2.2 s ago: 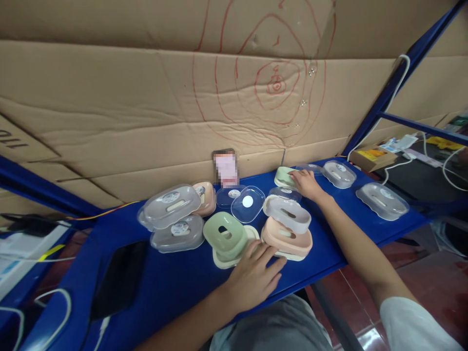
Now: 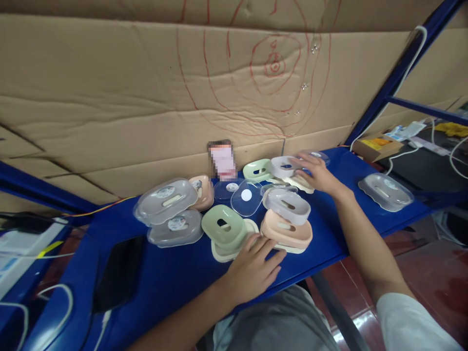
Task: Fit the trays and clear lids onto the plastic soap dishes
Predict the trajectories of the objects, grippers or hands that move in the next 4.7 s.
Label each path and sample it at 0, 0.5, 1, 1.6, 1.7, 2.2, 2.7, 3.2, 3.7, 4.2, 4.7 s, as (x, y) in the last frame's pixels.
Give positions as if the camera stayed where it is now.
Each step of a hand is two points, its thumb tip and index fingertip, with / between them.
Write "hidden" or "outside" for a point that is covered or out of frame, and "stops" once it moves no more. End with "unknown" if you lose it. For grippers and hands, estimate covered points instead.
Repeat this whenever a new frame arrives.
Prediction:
grey soap tray: (385, 191) (365, 192) (327, 195) (304, 177) (283, 174) (264, 166) stops
grey soap tray: (175, 230) (175, 230) (175, 230) (175, 230) (175, 230) (175, 230) (181, 229) (190, 268) (192, 278) (217, 223) (204, 224)
cream soap dish base: hidden hidden hidden hidden hidden hidden hidden hidden (184, 316) (202, 276) (198, 278)
cream soap dish base: hidden hidden (327, 206) (321, 214) (321, 214) (324, 206) (327, 209) stops
clear lid with sticker: (175, 225) (175, 225) (175, 225) (175, 225) (175, 225) (175, 225) (175, 227) (169, 270) (108, 300) stops
clear lid with sticker: (387, 188) (363, 187) (330, 177) (333, 180) stops
left hand: (279, 265)/(285, 255) (280, 265)/(285, 255) (280, 266)/(285, 254) (280, 266)/(284, 254) (278, 263)/(283, 254) (278, 259)/(279, 248) (181, 248)/(186, 226) (169, 270)/(171, 249) (152, 292)/(149, 266) (193, 286)/(182, 266) (175, 216)/(155, 191)
right hand: (300, 168)/(294, 159) (357, 194)/(368, 180) (325, 185)/(326, 178) (302, 189)/(297, 180) (293, 185)/(285, 177) (332, 207)/(331, 194) (283, 285)/(268, 276) (214, 317)/(196, 307) (186, 317)/(188, 284) (214, 250)/(209, 233) (194, 213)/(173, 195)

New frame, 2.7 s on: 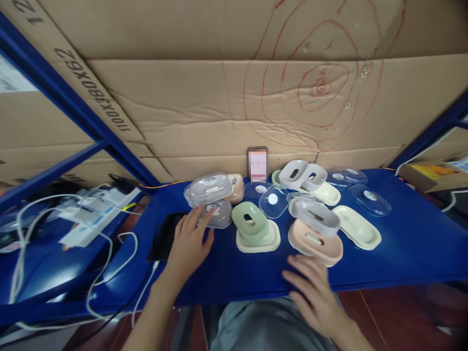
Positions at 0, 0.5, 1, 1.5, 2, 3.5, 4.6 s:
grey soap tray: (215, 214) (216, 250) (216, 259) (243, 217) (232, 217) stops
cream soap dish base: hidden hidden (207, 286) (222, 260) (210, 265) stops
clear lid with sticker: (214, 211) (210, 239) (188, 237) stops
left hand: (214, 229)/(220, 212) (203, 243)/(207, 228) (190, 256)/(190, 236) (218, 264)/(213, 244) (213, 203)/(202, 180) (195, 193)/(200, 198) (188, 194)/(189, 189)
right hand: (297, 291)/(284, 276) (231, 295)/(219, 280) (209, 287)/(213, 261) (241, 237)/(239, 222) (229, 203)/(216, 185) (231, 198)/(227, 184) (225, 203)/(226, 194)

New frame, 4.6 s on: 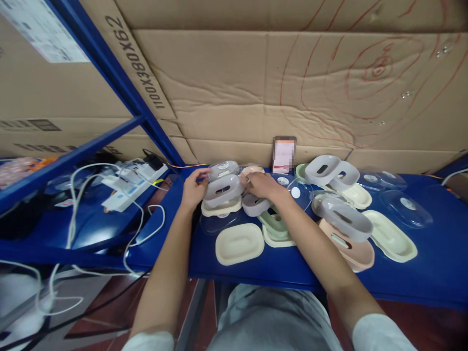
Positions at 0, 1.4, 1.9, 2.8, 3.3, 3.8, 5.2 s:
grey soap tray: (223, 171) (220, 169) (225, 165) (238, 172) (234, 173) (236, 172) (391, 229)
clear lid with sticker: (223, 167) (218, 165) (224, 158) (274, 173) hidden hidden (280, 178)
left hand: (212, 176)/(212, 172) (216, 174)/(208, 167) (214, 175)/(205, 158) (227, 179)/(230, 177) (231, 185)/(228, 168) (231, 186)/(224, 164) (244, 244)/(247, 229)
right hand: (245, 190)/(247, 181) (254, 172)/(246, 171) (239, 169)/(236, 145) (265, 173)/(266, 165) (236, 186)/(234, 176) (240, 167)/(241, 171) (391, 247)/(394, 242)

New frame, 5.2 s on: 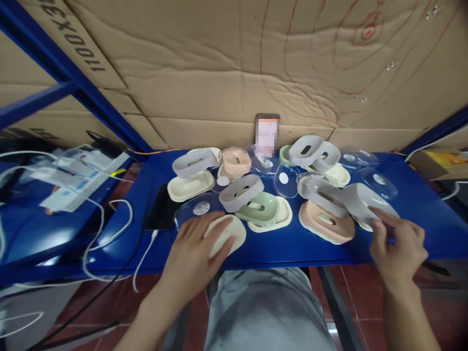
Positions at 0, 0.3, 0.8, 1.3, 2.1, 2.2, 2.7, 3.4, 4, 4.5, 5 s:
large green soap tray: (258, 209) (258, 209) (258, 209) (258, 209) (257, 239) (256, 247) (253, 247) (257, 245) (257, 243) (271, 254) (420, 213)
grey soap tray: (241, 193) (241, 193) (241, 193) (241, 193) (241, 193) (241, 193) (241, 193) (241, 193) (241, 193) (241, 193) (258, 199)
grey soap tray: (367, 205) (375, 209) (375, 214) stops
cream soap dish base: (224, 236) (220, 250) (263, 257) (252, 250) (255, 263) hidden hidden hidden hidden hidden hidden
clear lid with sticker: (198, 211) (198, 211) (198, 211) (202, 211) (200, 219) (200, 219) (201, 218) (256, 241) (258, 241) (272, 253) (422, 211)
left hand: (227, 233)/(230, 217) (212, 274)/(225, 257) (255, 275)/(263, 256) (207, 231)/(202, 208) (239, 268)/(236, 249) (240, 268)/(239, 249) (212, 243)/(209, 220) (244, 266)/(251, 249) (248, 264)/(252, 242) (248, 272)/(247, 249) (262, 234)/(265, 210)
right hand: (366, 220)/(368, 216) (365, 223)/(364, 215) (347, 254)/(342, 246) (269, 269)/(260, 260) (281, 261)/(272, 250) (282, 269)/(272, 260) (269, 270)/(260, 259) (271, 266)/(265, 240) (271, 266)/(270, 238) (286, 271)/(283, 250) (405, 217)/(446, 215)

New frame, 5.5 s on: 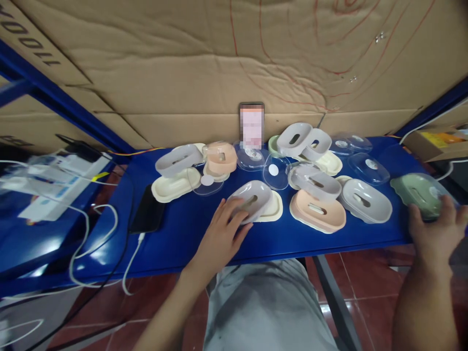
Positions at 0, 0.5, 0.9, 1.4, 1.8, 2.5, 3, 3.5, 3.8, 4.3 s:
large green soap tray: (417, 196) (426, 195) stops
grey soap tray: (251, 200) (264, 211) (256, 219) (245, 234) (242, 231) (240, 231) (244, 232) (370, 224) (424, 220) (414, 210)
cream soap dish base: (268, 207) (263, 228) hidden hidden hidden hidden hidden hidden hidden hidden
clear lid with sticker: (420, 194) (430, 193) stops
clear lid with sticker: (276, 173) (276, 173) (276, 173) (261, 193) (243, 225) (239, 226) (243, 227) (369, 220) (429, 216) (418, 206)
left hand: (247, 222)/(249, 216) (247, 229)/(257, 220) (246, 239)/(250, 233) (234, 252)/(233, 241) (234, 250)/(235, 231) (233, 249)/(231, 232) (230, 252)/(229, 231) (229, 244)/(232, 230) (228, 244)/(233, 234) (229, 243)/(234, 236)

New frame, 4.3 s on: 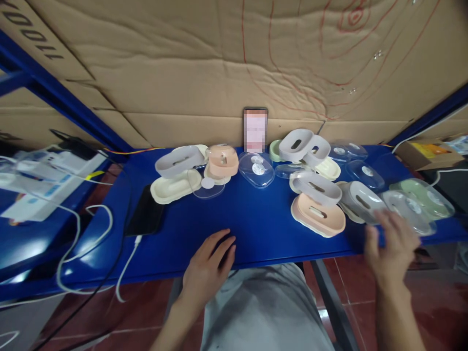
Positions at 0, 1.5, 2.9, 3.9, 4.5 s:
large peach soap tray: (319, 214) (243, 236) (243, 236) (264, 214) (231, 209)
cream soap dish base: (175, 185) (175, 185) (175, 185) (180, 189) (244, 251)
left hand: (230, 247)/(235, 239) (234, 254)/(238, 235) (233, 254)/(229, 231) (194, 208)/(195, 194) (236, 278)/(256, 271)
right hand: (362, 226)/(373, 211) (260, 256)/(248, 247) (261, 254)/(254, 233) (272, 235)/(274, 212) (255, 229)/(245, 205)

